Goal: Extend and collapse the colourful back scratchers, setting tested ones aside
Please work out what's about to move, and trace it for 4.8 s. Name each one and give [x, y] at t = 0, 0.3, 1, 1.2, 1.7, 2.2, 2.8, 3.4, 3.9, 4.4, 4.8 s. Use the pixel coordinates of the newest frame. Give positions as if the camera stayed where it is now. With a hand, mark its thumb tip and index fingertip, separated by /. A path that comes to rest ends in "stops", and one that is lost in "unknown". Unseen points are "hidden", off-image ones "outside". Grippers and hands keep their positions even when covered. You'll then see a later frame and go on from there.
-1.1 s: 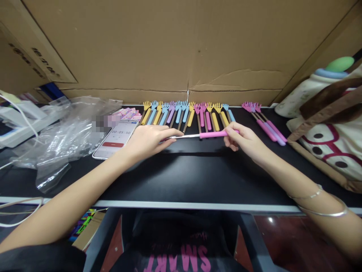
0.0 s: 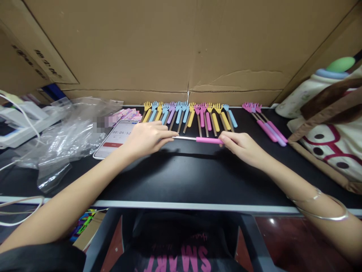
left hand: [173, 138]/[175, 135] [172, 138]/[173, 136] [170, 137]/[173, 134] [171, 137]/[174, 134] [173, 138]/[175, 135] [170, 140]/[175, 131] [166, 134]/[165, 134] [168, 135]/[173, 132] [169, 136]/[175, 133] [172, 139]/[174, 136] [173, 143]/[172, 139]
right hand: [219, 137]/[224, 148] [221, 136]/[223, 142] [221, 136]/[223, 143] [220, 136]/[226, 144] [220, 135]/[226, 149] [219, 138]/[230, 145] [220, 137]/[231, 144] [219, 138]/[229, 147] [219, 139]/[231, 149] [219, 139]/[228, 151] [217, 140]/[225, 150]

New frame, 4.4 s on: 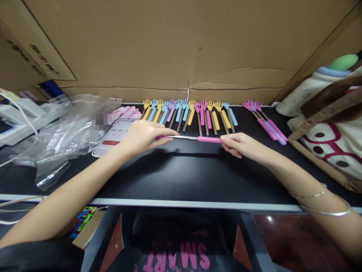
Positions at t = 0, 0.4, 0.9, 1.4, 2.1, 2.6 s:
right hand: [219, 137]/[228, 150] [218, 138]/[226, 149] [220, 140]/[224, 142] stops

